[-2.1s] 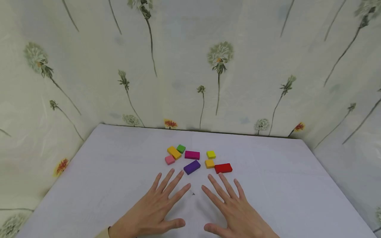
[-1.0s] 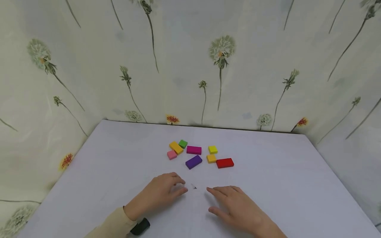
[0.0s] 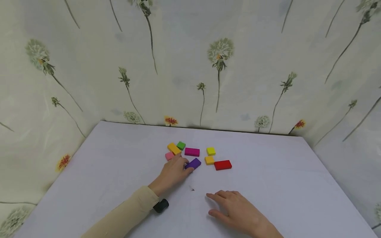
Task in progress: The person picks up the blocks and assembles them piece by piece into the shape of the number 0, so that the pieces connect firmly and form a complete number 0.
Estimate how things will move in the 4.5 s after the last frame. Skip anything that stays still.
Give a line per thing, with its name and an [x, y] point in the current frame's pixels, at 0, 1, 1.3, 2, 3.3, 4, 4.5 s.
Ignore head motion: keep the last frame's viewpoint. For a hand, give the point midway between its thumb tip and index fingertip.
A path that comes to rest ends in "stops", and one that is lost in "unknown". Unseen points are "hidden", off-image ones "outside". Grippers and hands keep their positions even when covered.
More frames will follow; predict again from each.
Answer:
purple rectangular block: [193, 165] [192, 179] [191, 186] [189, 204] [191, 216] stops
left hand: [198, 165] [197, 177] [196, 183] [193, 199] [194, 211] stops
right hand: [214, 202] [215, 201] [214, 201] [214, 201] [214, 200] [213, 164] [213, 159]

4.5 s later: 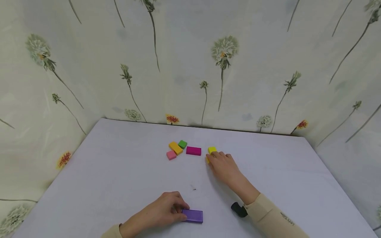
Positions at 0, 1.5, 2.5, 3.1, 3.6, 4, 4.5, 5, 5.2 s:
small orange-yellow square block: [209, 159] [209, 168] [211, 176] [211, 187] [211, 192] [213, 192] [210, 197] [211, 200] [210, 202]
right hand: [215, 159] [213, 167] [217, 176] [217, 184] [218, 188] [216, 189] [215, 192] [214, 195] [213, 197]

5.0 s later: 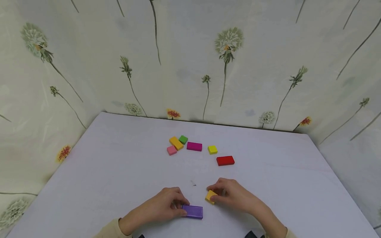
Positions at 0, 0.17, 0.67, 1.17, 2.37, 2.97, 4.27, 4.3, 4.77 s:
small orange-yellow square block: [211, 197] [210, 199] [208, 203] [208, 205] stops
left hand: [196, 207] [196, 206] [196, 207] [196, 206] [196, 206] [195, 200] [178, 149] stops
right hand: [215, 191] [214, 194] [212, 198] [211, 200] [209, 216] [206, 221] stops

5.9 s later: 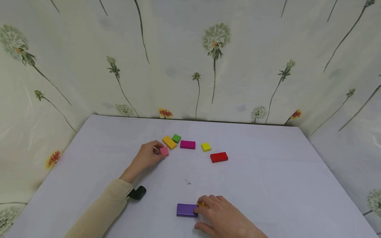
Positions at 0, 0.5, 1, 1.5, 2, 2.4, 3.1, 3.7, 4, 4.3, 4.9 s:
small pink square block: [164, 151] [164, 152] [162, 154] [164, 158] [166, 166] [166, 173] [168, 188] [170, 194] [170, 194] [170, 193] [171, 197]
left hand: [173, 151] [172, 151] [171, 152] [175, 156] [176, 164] [176, 171] [178, 184] [180, 190] [181, 190] [180, 189] [182, 192]

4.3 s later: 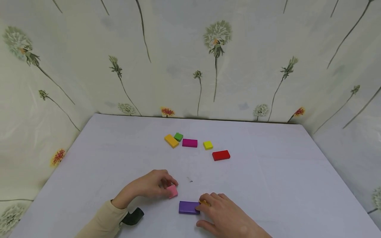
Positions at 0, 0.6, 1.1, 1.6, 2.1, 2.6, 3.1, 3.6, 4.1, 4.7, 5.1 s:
left hand: [183, 187] [184, 190] [186, 193] [187, 191] [185, 190] [189, 209] [189, 216] stops
right hand: [204, 215] [204, 216] [204, 216] [204, 214] [218, 182] [222, 176] [228, 159] [227, 153] [227, 155] [223, 159] [222, 160]

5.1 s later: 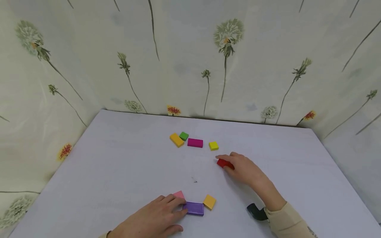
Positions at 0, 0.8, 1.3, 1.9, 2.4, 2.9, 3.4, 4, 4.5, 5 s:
red rectangular block: [225, 164] [226, 166] [220, 171] [215, 178] [214, 183] [213, 184] stops
right hand: [228, 161] [231, 161] [226, 164] [221, 172] [219, 176] [218, 178] [219, 178] [218, 178] [217, 177] [217, 185]

